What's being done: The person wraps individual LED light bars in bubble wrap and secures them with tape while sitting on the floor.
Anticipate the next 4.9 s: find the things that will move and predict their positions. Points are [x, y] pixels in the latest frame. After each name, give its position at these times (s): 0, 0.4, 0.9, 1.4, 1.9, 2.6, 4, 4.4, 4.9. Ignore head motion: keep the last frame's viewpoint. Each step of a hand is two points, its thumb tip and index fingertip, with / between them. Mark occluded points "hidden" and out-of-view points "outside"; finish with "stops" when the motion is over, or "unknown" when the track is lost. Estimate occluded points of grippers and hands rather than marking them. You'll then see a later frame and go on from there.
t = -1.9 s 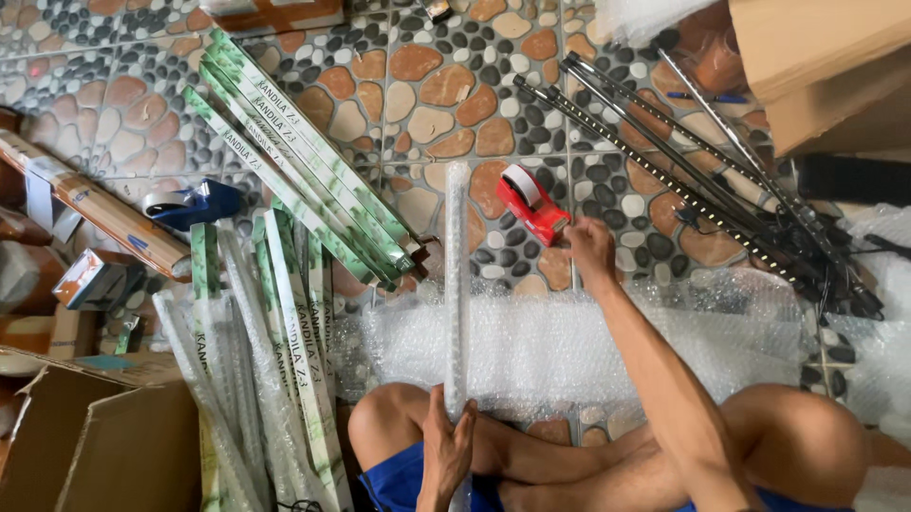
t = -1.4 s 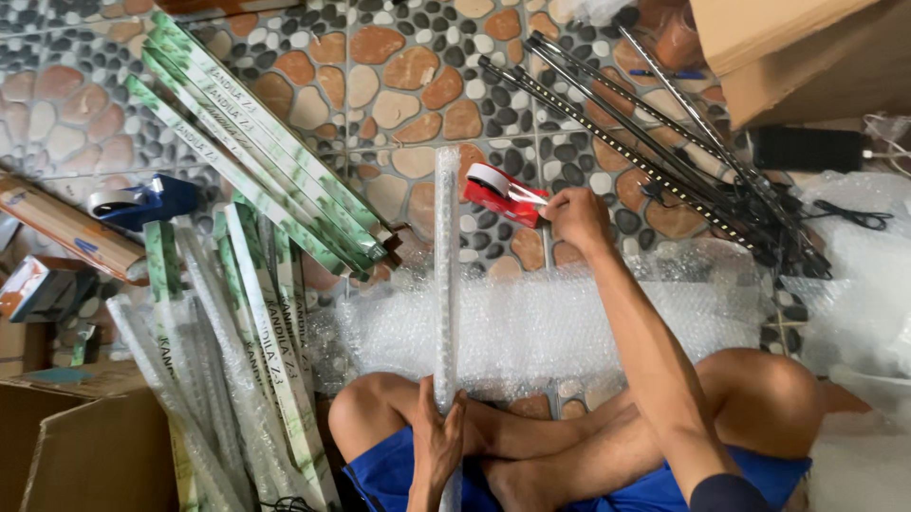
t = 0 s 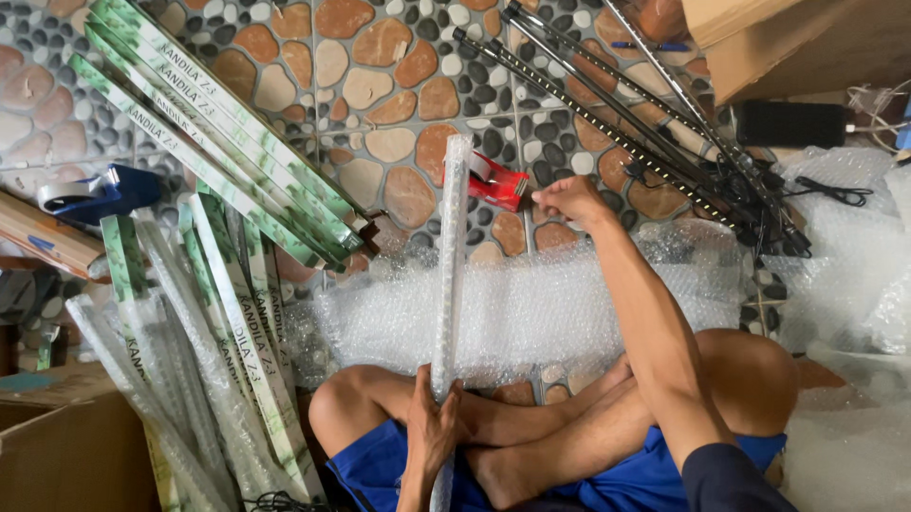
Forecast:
red tape dispenser: [498, 185] [498, 185] [498, 185] [498, 185] [480, 183] stops
bubble-wrapped light bar: [446, 327] [445, 327] [456, 324] [449, 339] [395, 312] [409, 306] [366, 249] [379, 311] [183, 335]
left hand: [457, 396]/[445, 386] [456, 398]/[441, 382] [465, 388]/[449, 381] [465, 447]/[468, 435] [438, 355]/[426, 368] [445, 336]/[438, 347] [387, 232]/[379, 240] [416, 414]/[430, 377] [235, 443]/[211, 450]
right hand: [536, 211]/[542, 212] [541, 189]/[540, 189] [512, 210]/[515, 210] [463, 259]/[454, 197] [495, 225]/[508, 204] [468, 261]/[475, 253] [418, 366]/[435, 345] [398, 502]/[398, 458] [470, 393]/[471, 364]

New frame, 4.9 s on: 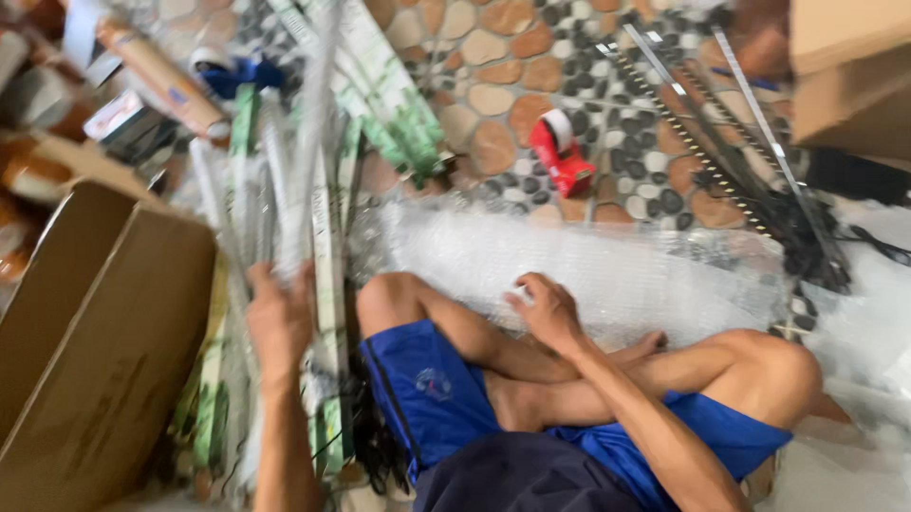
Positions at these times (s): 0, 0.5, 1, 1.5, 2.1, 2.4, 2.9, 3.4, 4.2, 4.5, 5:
bubble-wrapped light bar: [303, 171] [300, 200] [298, 224] stops
black LED light bar: [776, 149] [776, 149] [778, 157] [773, 118] [568, 202] [557, 257] [554, 258] [547, 273] [551, 264] [538, 266] [545, 268]
right hand: [506, 317]/[513, 293] [615, 250]/[630, 232] [814, 242]/[826, 229] outside [652, 210]/[692, 146] [612, 271]/[625, 247] [610, 275]/[621, 265] [604, 283]/[613, 269] [608, 282]/[620, 266] [600, 280]/[612, 262] [607, 282]/[619, 264]

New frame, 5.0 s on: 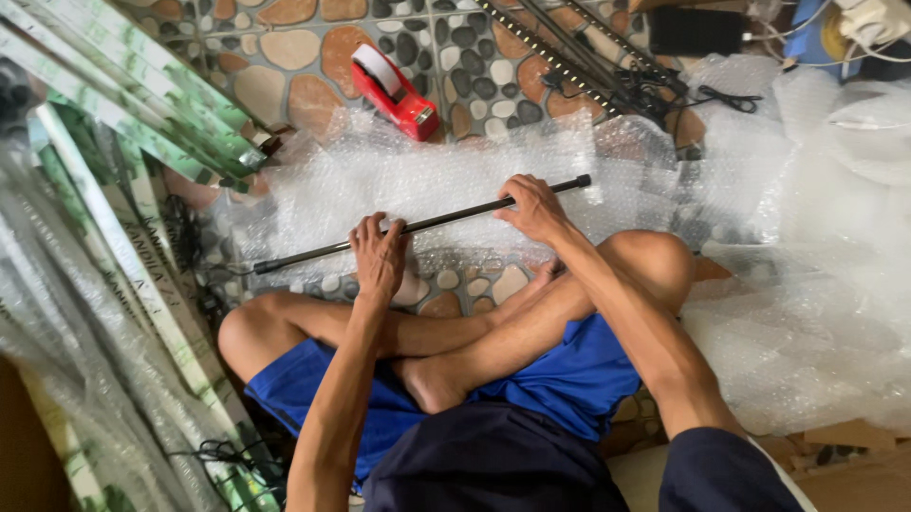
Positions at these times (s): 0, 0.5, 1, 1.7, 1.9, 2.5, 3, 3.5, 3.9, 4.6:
black LED light bar: [424, 225] [427, 224] [431, 213] [434, 225] [436, 217] [430, 194] [321, 316] [361, 251] [357, 259] [354, 246]
bubble wrap sheet: [427, 199] [431, 202] [426, 193] [427, 201] [428, 196] [428, 187] [316, 315] [355, 248] [353, 256] [350, 243]
left hand: [410, 240]/[405, 229] [424, 248]/[402, 225] [406, 217]/[394, 216] [428, 237]/[392, 230] [430, 224]/[394, 225] [428, 212]/[420, 195] [324, 321]/[313, 316] [380, 287]/[373, 306] [376, 294]/[373, 303] [390, 299]/[383, 298]
right hand: [487, 223]/[493, 201] [494, 221]/[499, 216] [497, 204]/[506, 190] [512, 212]/[532, 201] [515, 203]/[533, 195] [453, 202]/[455, 166] [467, 172]/[462, 170] [417, 114]/[420, 110] [440, 129]/[441, 130] [378, 127]/[392, 104]

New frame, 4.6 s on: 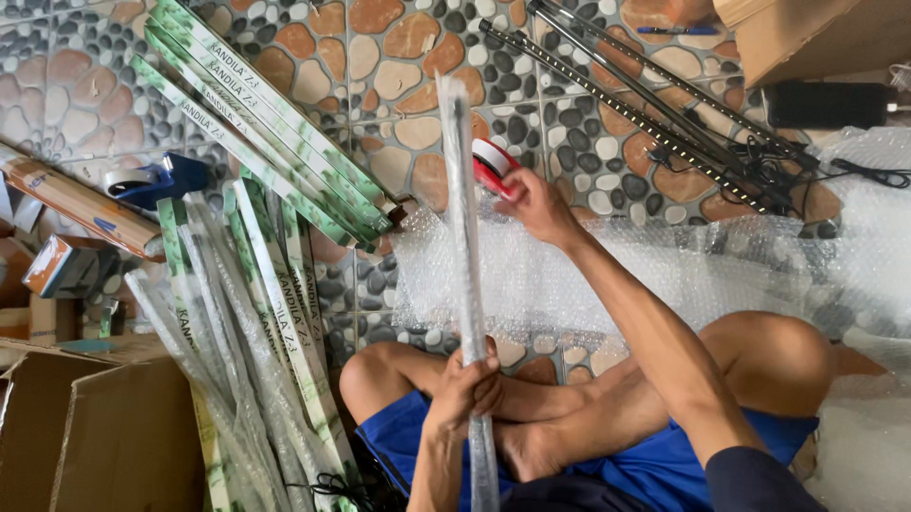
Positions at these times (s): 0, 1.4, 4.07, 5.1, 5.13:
black LED light bar: [471, 313] [460, 288] hidden hidden hidden
bubble wrap sheet: [471, 313] [460, 288] hidden hidden hidden
left hand: [501, 366]/[494, 364] [481, 282]/[481, 294] [349, 367]/[348, 353] outside outside
right hand: [497, 206]/[509, 185] [510, 201]/[509, 189] [652, 152]/[675, 126] [832, 92]/[896, 43] [794, 134]/[858, 85]

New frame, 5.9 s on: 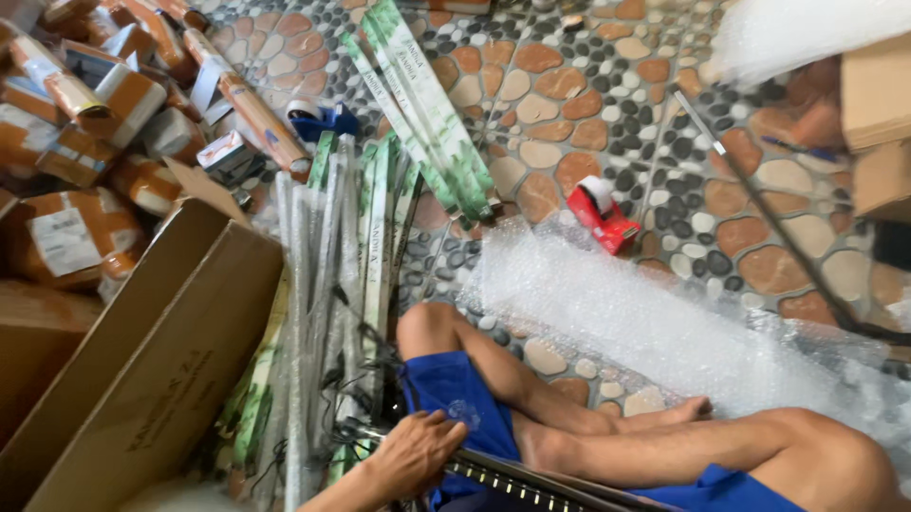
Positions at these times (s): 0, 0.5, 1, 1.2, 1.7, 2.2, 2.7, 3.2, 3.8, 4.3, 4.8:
black LED light bar: [534, 481] [625, 393] [673, 342] [654, 342] [637, 350] [687, 351] [655, 357] [725, 362] [648, 323] [626, 321] [613, 322]
pair of black LED light bars: [520, 491] outside stops
left hand: [456, 464]/[459, 447] [414, 323]/[389, 325] [452, 308]/[451, 297] [488, 263]/[485, 268] [512, 257]/[512, 247] [525, 284]/[502, 239] [503, 282]/[504, 265] [521, 288]/[494, 248] [476, 273]/[466, 290] [463, 278]/[455, 280] [444, 283]/[442, 282]

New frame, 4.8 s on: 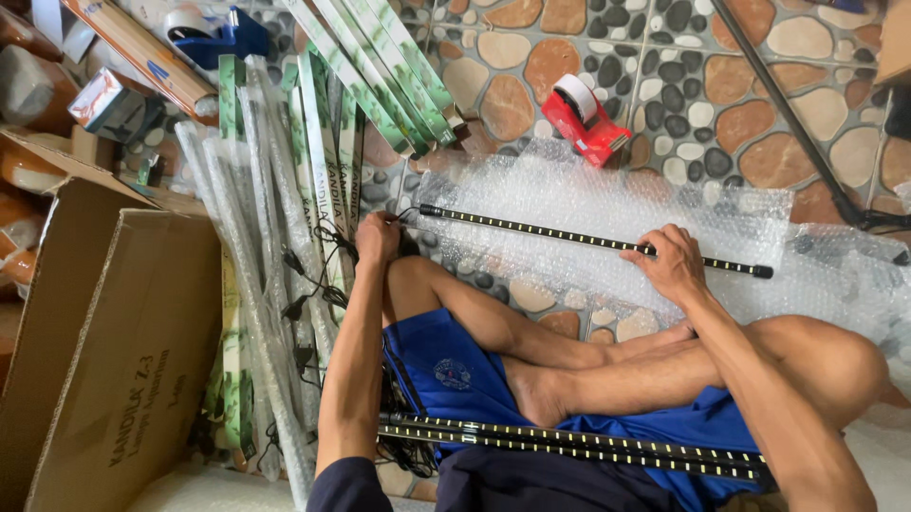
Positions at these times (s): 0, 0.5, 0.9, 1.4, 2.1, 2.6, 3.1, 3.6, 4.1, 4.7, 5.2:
black LED light bar: [594, 240] [599, 245] [589, 240] [584, 242] [593, 226] [589, 241] [590, 220] [592, 210] [504, 251] [575, 247] [598, 253]
bubble wrap sheet: [598, 230] [598, 230] [598, 230] [598, 230] [611, 215] [602, 223] [605, 208] [602, 196] [518, 238] [594, 232] [629, 242]
left hand: [403, 223]/[401, 221] [580, 267]/[578, 228] [574, 280]/[571, 240] [577, 276]/[576, 242] [578, 219]/[559, 219] [585, 253]/[555, 238] [592, 224]/[565, 216] [566, 220]/[561, 211] [515, 297]/[495, 304] [569, 299]/[548, 302] [592, 287]/[574, 285]
right hand: [618, 257]/[640, 250] [612, 277]/[624, 258] [618, 271]/[617, 262] [624, 266]/[632, 272] [640, 248]/[656, 236] [647, 258]/[672, 248] [608, 252]/[625, 224] [615, 234]/[617, 204] [631, 122]/[647, 100] [635, 159]/[632, 153] [687, 103]/[709, 119]

